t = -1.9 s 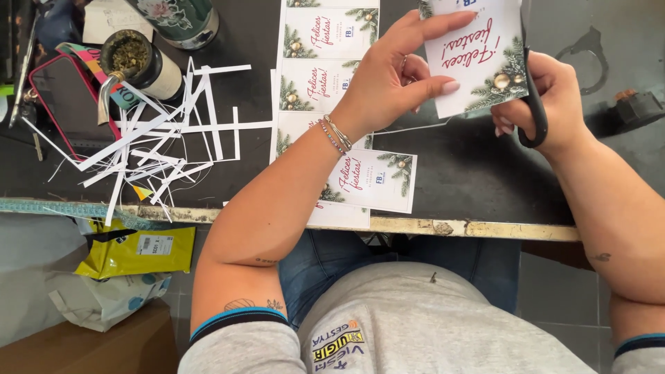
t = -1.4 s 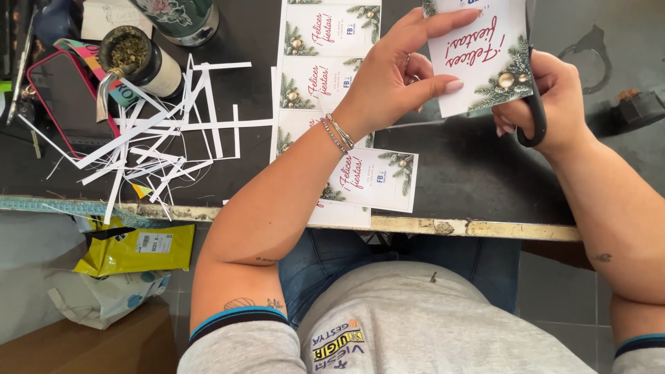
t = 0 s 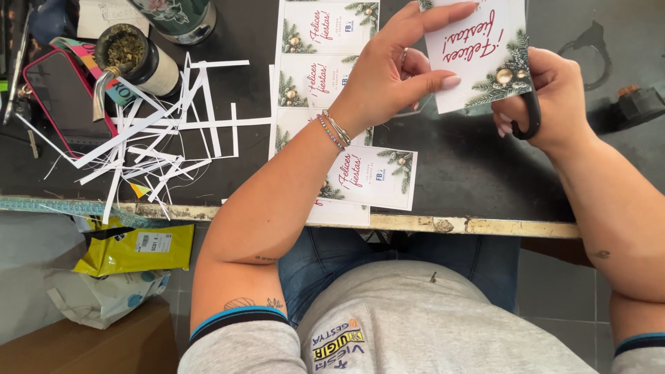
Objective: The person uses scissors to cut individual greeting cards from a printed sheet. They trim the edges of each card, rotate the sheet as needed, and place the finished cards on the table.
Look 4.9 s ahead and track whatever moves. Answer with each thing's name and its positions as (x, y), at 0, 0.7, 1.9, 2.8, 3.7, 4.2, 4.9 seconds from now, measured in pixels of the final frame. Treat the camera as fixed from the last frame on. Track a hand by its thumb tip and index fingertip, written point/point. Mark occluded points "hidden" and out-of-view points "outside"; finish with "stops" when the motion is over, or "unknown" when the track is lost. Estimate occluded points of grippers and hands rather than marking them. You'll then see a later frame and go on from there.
black-handled scissors: (528, 60) (538, 45) (558, 18) (554, 8) (429, 109) (450, 89) (477, 74)
Felices fiestas greeting card: (478, 44) (489, 56) (481, 53) (454, 39) (359, 71) (279, 152) (152, 282)
left hand: (456, 79)/(467, 10) (463, 96)/(480, 34) (459, 91)/(478, 27) (412, 26)/outside (338, 52)/(336, 43) (386, 151)/(384, 98) (327, 214)/(342, 163)
right hand: (500, 101)/(505, 94) (489, 88)/(496, 78) (505, 60)/(515, 62) (490, 70)/(516, 54) (427, 156)/(432, 125) (435, 138)/(445, 112) (454, 109)/(462, 87)

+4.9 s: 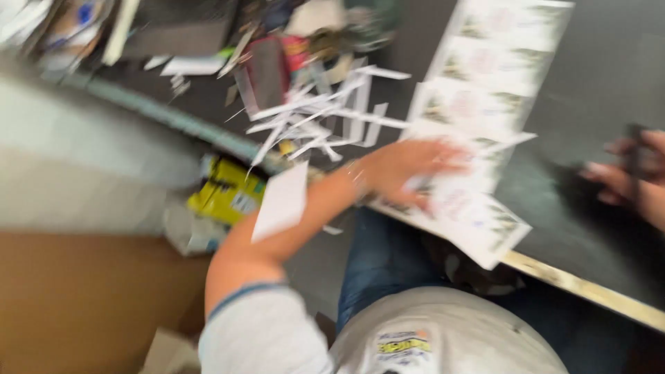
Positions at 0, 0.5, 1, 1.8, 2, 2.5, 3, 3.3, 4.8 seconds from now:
black-handled scissors: (636, 135) hidden hidden (626, 212) (617, 210) (606, 226) outside outside hidden
Felices fiestas greeting card: (282, 201) (226, 122) (223, 124) (334, 130) (344, 118) (353, 104) (426, 74) outside outside
left hand: (435, 205)/(468, 166) (256, 127)/(191, 133) (234, 134)/(190, 132) (328, 119)/(320, 102) (341, 110)/(329, 91) (356, 101)/(335, 81) (427, 71)/(423, 46) outside outside

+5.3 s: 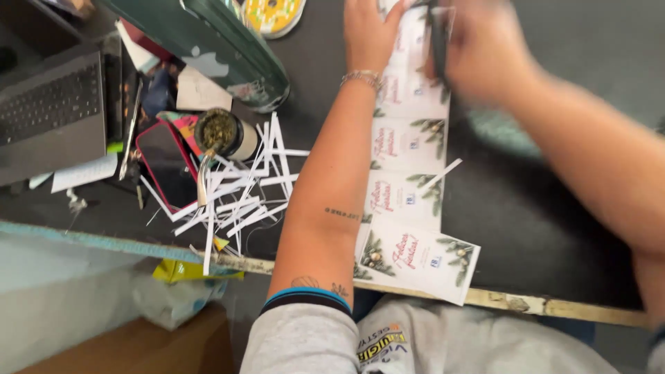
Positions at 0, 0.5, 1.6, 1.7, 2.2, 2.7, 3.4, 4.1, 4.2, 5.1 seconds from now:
black-handled scissors: (439, 21) (572, 162) (623, 153) (609, 151) outside outside outside outside (609, 162) (567, 191)
Felices fiestas greeting card: (419, 259) (419, 259) (491, 203) (489, 199) (570, 135) (536, 161) (539, 135) (486, 110) (468, 108) (473, 150)
right hand: (435, 69)/(433, 66) (538, 196)/(552, 176) (602, 198)/(572, 180) (596, 191)/(567, 182) outside (623, 154)/(651, 132) (602, 175)/(653, 145) (621, 168)/(641, 152) (569, 203)/(573, 185) (537, 237)/(534, 206)

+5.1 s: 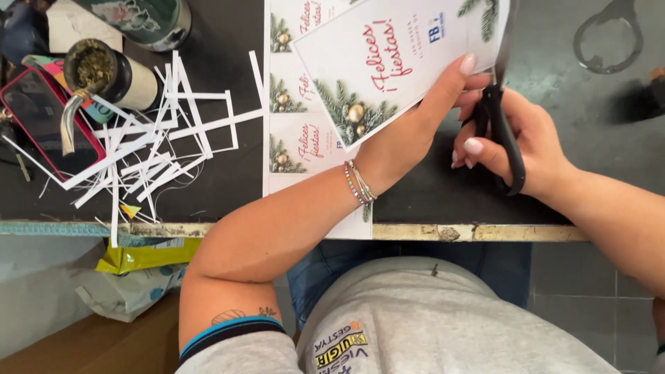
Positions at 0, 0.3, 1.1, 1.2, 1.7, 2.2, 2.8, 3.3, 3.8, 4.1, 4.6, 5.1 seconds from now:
Felices fiestas greeting card: (400, 57) (402, 57) (406, 59) (407, 59) (407, 56) (406, 61) (402, 50) (402, 51) (411, 58) (418, 65) (416, 68) (413, 63)
left hand: (469, 63)/(489, 82) (467, 64)/(494, 85) (470, 67)/(488, 76) (470, 66)/(485, 76) (467, 66)/(493, 87) (469, 66)/(494, 89) (467, 62)/(487, 87) (468, 60)/(492, 88) (481, 77)/(479, 119) (485, 82)/(482, 113) (482, 84)/(480, 112) (477, 79)/(478, 104)
right hand: (466, 142)/(465, 113) (468, 145)/(466, 118) (466, 135)/(465, 117) (466, 134)/(466, 118) (465, 132)/(472, 126) (465, 132)/(471, 126) (462, 131)/(475, 126) (461, 133)/(460, 108) (464, 129)/(477, 132) (468, 126)/(481, 127) (461, 128)/(481, 126) (462, 122)/(475, 123)

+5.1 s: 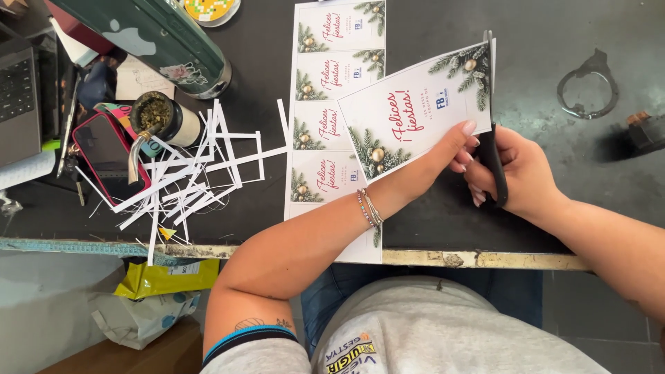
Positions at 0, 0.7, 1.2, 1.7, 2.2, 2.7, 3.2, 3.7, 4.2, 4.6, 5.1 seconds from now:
black-handled scissors: (488, 127) (545, 68) (550, 73) (511, 95) (483, 126) (488, 122) stops
Felices fiestas greeting card: (417, 111) (435, 88) (469, 67) (443, 51) (431, 48) (433, 52) stops
left hand: (470, 125)/(474, 144) (454, 140)/(444, 156) (459, 113)/(453, 85) (435, 88)/(429, 50) (442, 97)/(436, 59) (445, 100)/(439, 61) (446, 100)/(441, 61) (446, 101)/(441, 60) (447, 102)/(433, 51) stops
right hand: (461, 160)/(473, 160) (503, 110)/(510, 107) (492, 124)/(511, 108) (481, 141)/(485, 130) (465, 169)/(466, 159) (469, 165)/(471, 156) (469, 166)/(470, 156) (470, 164)/(471, 155) (467, 161)/(474, 158) stops

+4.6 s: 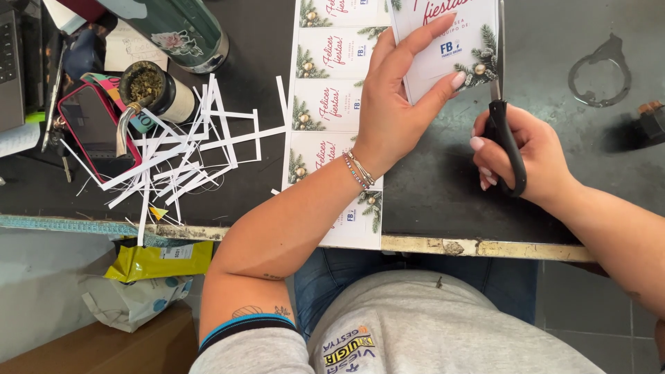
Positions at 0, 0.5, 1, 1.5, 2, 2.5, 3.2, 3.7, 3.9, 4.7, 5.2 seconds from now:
black-handled scissors: (498, 102) (497, 102) (497, 101) (509, 97) (507, 98) (507, 99) (526, 94) (534, 91) (535, 89) (531, 91) (556, 83)
Felices fiestas greeting card: (445, 23) (446, 23) (446, 24) (460, 32) (460, 31) (461, 33) (483, 45) (489, 52) (491, 51) (488, 50) (511, 72)
left hand: (458, 77)/(445, 19) (458, 76)/(446, 19) (459, 77)/(446, 19) (469, 90)/(462, 33) (469, 89)/(460, 29) (470, 91)/(461, 32) (482, 112)/(480, 54) (486, 121)/(487, 64) (487, 122)/(488, 64) (487, 124)/(488, 64) (497, 141)/(504, 85)
right hand: (473, 139)/(481, 141) (473, 139)/(482, 142) (468, 139)/(481, 142) (478, 135)/(488, 139) (477, 134)/(487, 137) (477, 134)/(487, 134) (485, 129)/(499, 126) (493, 131)/(506, 127) (493, 131)/(508, 125) (490, 131)/(501, 124) (497, 116)/(511, 100)

